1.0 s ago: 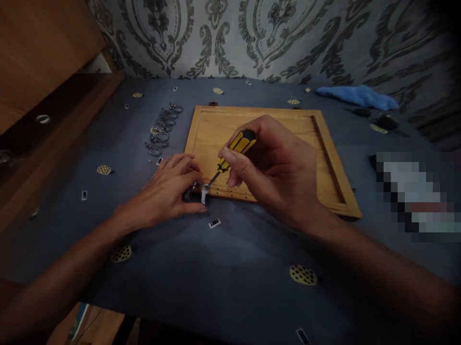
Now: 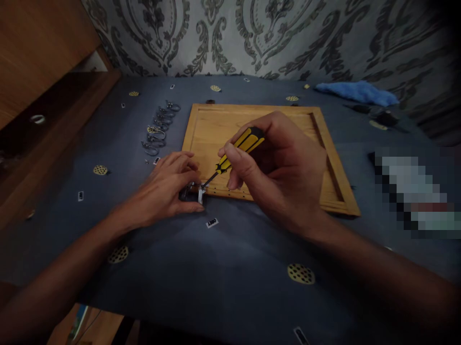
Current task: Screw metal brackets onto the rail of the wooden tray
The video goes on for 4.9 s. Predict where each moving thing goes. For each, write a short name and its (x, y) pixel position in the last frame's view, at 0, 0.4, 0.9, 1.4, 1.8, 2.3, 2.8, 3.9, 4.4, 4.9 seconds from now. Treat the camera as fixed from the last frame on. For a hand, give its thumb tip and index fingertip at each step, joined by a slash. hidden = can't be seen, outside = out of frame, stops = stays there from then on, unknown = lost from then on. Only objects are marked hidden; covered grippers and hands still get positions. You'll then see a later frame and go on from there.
yellow and black screwdriver: (233, 156) (231, 159) (226, 162) (219, 161) (200, 155) (198, 145) (200, 145) (196, 145) (197, 142) (206, 137)
right hand: (215, 148)/(235, 156) (210, 156)/(233, 159) (207, 162)/(229, 159) (207, 168)/(210, 156) (169, 161)/(205, 151) (164, 146)/(205, 138) (187, 141)/(205, 144) (170, 149)/(198, 147) (179, 145)/(202, 146) (180, 140)/(203, 143)

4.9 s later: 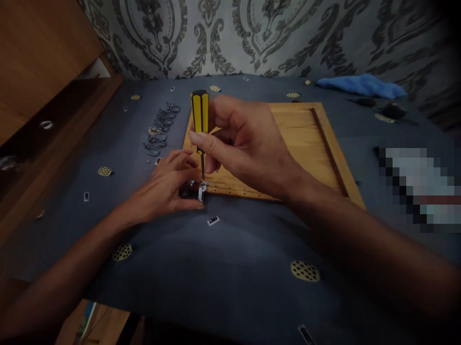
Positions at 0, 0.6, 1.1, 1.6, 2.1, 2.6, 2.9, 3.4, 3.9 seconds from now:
yellow and black screwdriver: (202, 134) (198, 140) (199, 144) (201, 143) (206, 138) (202, 142) (200, 148) (202, 140) (203, 139)
right hand: (176, 138)/(199, 140) (178, 145)/(199, 146) (185, 150)/(202, 151) (171, 142)/(205, 144) (174, 137)/(201, 141) (180, 145)/(202, 146) (186, 156)/(212, 158) (183, 144)/(200, 145) (184, 139)/(203, 142)

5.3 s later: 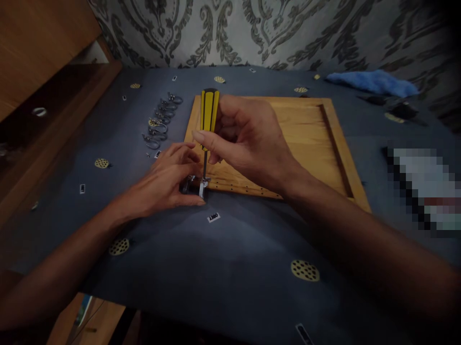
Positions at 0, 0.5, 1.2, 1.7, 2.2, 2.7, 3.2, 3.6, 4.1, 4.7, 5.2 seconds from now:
yellow and black screwdriver: (207, 132) (206, 136) (208, 132) (208, 132) (209, 131) (210, 124) (207, 136) (209, 134) (202, 141) (209, 132) (207, 126)
right hand: (187, 136)/(206, 138) (192, 148)/(207, 149) (188, 136)/(202, 138) (181, 124)/(209, 129) (182, 118)/(217, 126) (176, 116)/(230, 122) (174, 124)/(219, 130) (176, 122)/(224, 127) (167, 143)/(200, 128) (176, 127)/(215, 128) (178, 122)/(212, 129)

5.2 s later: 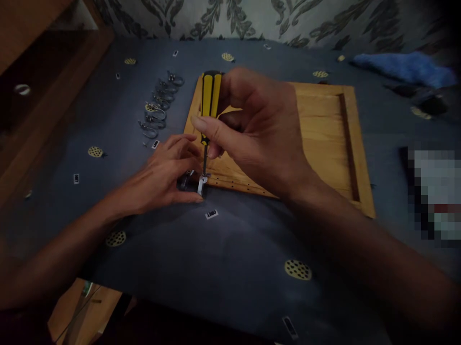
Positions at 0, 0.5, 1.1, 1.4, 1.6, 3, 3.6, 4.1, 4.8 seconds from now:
yellow and black screwdriver: (208, 121) (249, 76) (216, 123) (215, 125) (214, 125) (205, 127) (237, 118) (256, 152) (255, 170)
right hand: (173, 115)/(214, 124) (193, 73)/(258, 92) (188, 120)/(233, 122) (179, 127)/(222, 125) (177, 128)/(222, 126) (180, 133)/(205, 140) (209, 111)/(237, 123) (241, 157)/(259, 149) (217, 187)/(206, 180)

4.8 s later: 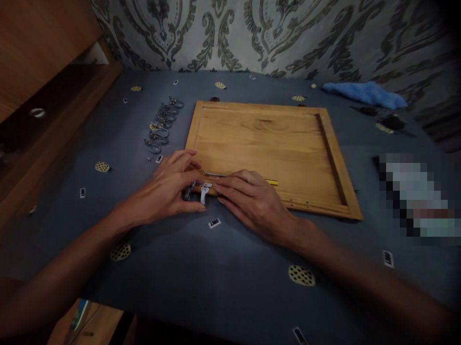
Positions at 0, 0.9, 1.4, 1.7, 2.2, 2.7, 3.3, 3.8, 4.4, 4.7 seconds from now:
left hand: (206, 210)/(206, 187) (207, 210)/(206, 187) (206, 208)/(209, 185) (208, 207)/(211, 184) (211, 205)/(208, 187) (210, 205)/(208, 187) (207, 207)/(207, 188) (206, 208)/(205, 184) (146, 142)/(152, 144) (147, 152)/(152, 158)

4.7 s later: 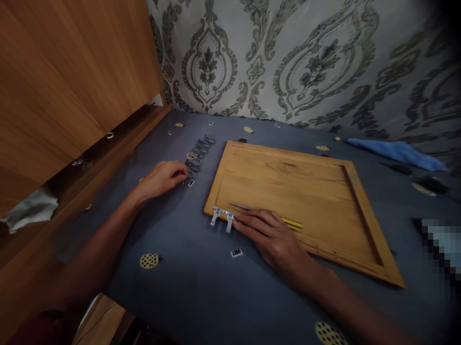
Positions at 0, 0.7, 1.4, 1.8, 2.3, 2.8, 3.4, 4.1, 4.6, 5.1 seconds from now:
small metal screw: (184, 182) (184, 182) (184, 182) (184, 182) (184, 182) (184, 182) (184, 182) (186, 186) (189, 190) (235, 214)
left hand: (184, 176)/(185, 181) (178, 185)/(177, 189) (188, 190)/(184, 192) (197, 193)/(189, 192) (219, 234)/(216, 214) (217, 231)/(212, 215) (188, 186)/(185, 190) (185, 193)/(183, 197) (191, 190)/(186, 194) (241, 213)/(231, 219)

